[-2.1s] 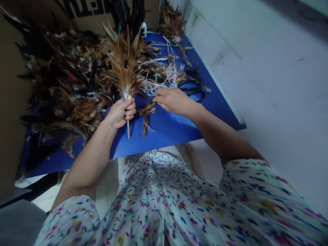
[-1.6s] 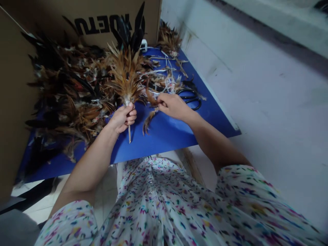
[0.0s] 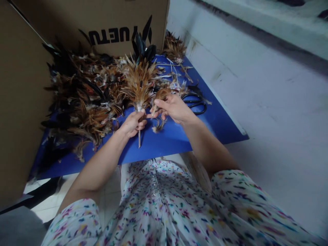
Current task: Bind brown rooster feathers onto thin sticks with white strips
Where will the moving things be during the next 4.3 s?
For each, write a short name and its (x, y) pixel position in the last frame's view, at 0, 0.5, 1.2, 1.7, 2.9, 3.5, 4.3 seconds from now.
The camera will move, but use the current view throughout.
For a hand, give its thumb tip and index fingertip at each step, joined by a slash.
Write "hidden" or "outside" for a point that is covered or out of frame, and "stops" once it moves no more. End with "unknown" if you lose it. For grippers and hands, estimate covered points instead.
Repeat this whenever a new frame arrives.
feather duster on a thin stick: (139, 85) (147, 87) (145, 84) (146, 87) (151, 87) (151, 86) (147, 78)
long strand of brown feathers: (159, 106) (160, 104) (164, 97) hidden (156, 108) (158, 106) (149, 103)
left hand: (148, 108)/(146, 114) (153, 111)/(144, 120) (154, 111)/(144, 120) (155, 113)/(145, 120) (159, 123)/(154, 119) (155, 114)/(150, 120) (154, 110)/(146, 117)
right hand: (152, 99)/(154, 105) (157, 93)/(157, 99) (166, 90)/(158, 99) (207, 97)/(196, 103) (146, 107)/(152, 112) (145, 109)/(151, 111) (134, 106)/(137, 108)

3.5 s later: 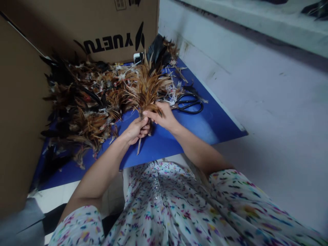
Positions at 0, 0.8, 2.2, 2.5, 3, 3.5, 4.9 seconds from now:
feather duster on a thin stick: (147, 90) (142, 83) (141, 86) (143, 86) (142, 85) (135, 85) (132, 88)
long strand of brown feathers: (152, 110) (146, 107) (145, 114) (146, 115) (147, 116) (148, 116) (140, 117)
left hand: (152, 117)/(148, 123) (151, 114)/(144, 120) (145, 111)/(146, 119) (146, 113)/(144, 122) (145, 114)/(146, 123) (142, 110)/(141, 118) (138, 108)/(136, 116)
right hand: (142, 113)/(149, 114) (131, 110)/(134, 112) (134, 106)/(133, 115) (135, 108)/(133, 116) (134, 108)/(131, 116) (137, 105)/(138, 107) (146, 114)/(144, 114)

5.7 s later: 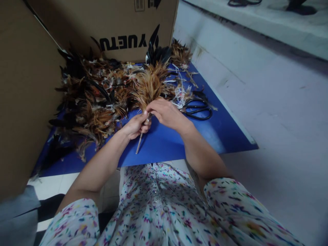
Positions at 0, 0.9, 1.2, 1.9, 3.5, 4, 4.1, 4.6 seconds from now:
feather duster on a thin stick: (150, 89) (149, 86) (139, 82) (150, 86) (145, 93) stops
small tuft of brown feathers: hidden hidden hidden hidden hidden hidden (103, 127) (160, 134)
left hand: (151, 110)/(147, 119) (154, 114)/(146, 121) (149, 109)/(143, 117) (157, 114)/(151, 123) (147, 113)/(141, 121) unknown
right hand: (152, 111)/(147, 115) (157, 98)/(153, 96) (149, 102)/(153, 108) (139, 111)/(141, 112) (111, 106)/(111, 110) (105, 123)/(102, 124) (107, 126)/(105, 128) (159, 126)/(151, 129)

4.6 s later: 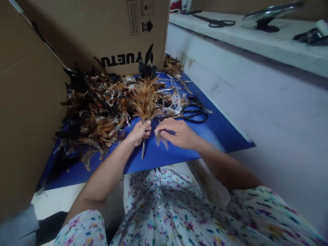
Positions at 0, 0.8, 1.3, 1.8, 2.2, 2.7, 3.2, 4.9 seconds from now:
feather duster on a thin stick: (146, 101) (132, 92) (132, 92) (133, 92) (134, 94) (134, 93) (134, 94) (135, 96)
small tuft of brown feathers: (161, 138) (173, 134) stops
left hand: (153, 120)/(145, 126) (144, 111)/(136, 120) stops
right hand: (160, 131)/(153, 134) (170, 108)/(169, 109) (185, 98)/(181, 97) (181, 100)/(175, 101) (165, 107)/(161, 110) (169, 102)/(163, 103) (173, 93)/(170, 95) (166, 109)/(161, 110)

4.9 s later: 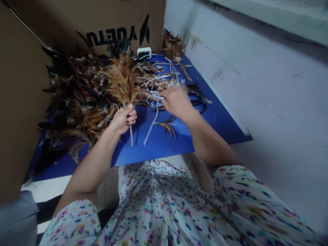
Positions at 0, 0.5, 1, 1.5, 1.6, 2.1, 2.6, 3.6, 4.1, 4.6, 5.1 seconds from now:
feather duster on a thin stick: (124, 82) (123, 82) (124, 84) (123, 82) (124, 82) (132, 83) (138, 83) (154, 76) (148, 90) (145, 73) (140, 68)
white binding strip: (153, 123) (143, 131) (143, 106) (142, 106) (142, 107) (143, 113) (144, 110) (134, 112) (137, 112) (142, 116) (140, 113)
left hand: (136, 103)/(129, 111) (136, 102)/(129, 111) (136, 103)/(129, 112) (136, 103)/(134, 111) (136, 103)/(133, 112) (144, 107)/(141, 115) (146, 110)/(137, 115) (151, 115)/(143, 123) (149, 114)/(140, 122) (144, 115)/(137, 127) (141, 112)/(134, 125)
right hand: (159, 97)/(155, 99) (151, 128)/(153, 130) (153, 109)/(148, 111) (149, 110)/(150, 113) (148, 112)/(149, 114) (147, 111)/(149, 113) (148, 109)/(150, 110) (117, 104)/(120, 109) (72, 91)/(84, 83) (147, 119)/(147, 121) (136, 113)/(143, 119)

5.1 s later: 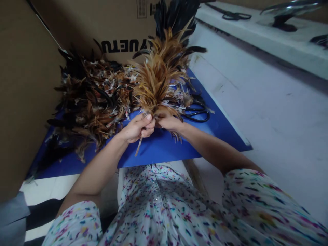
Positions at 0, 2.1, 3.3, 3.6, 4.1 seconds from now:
feather duster on a thin stick: (159, 77) (165, 82) (155, 76) (156, 78) (154, 85)
left hand: (155, 115)/(145, 128) (148, 126)/(147, 128) (151, 108)/(152, 117) (151, 109)/(151, 118) (153, 109)/(144, 119)
right hand: (146, 117)/(151, 123) (125, 111)/(132, 115) (143, 121)/(148, 121) (150, 117)/(155, 119) (154, 117)/(156, 122)

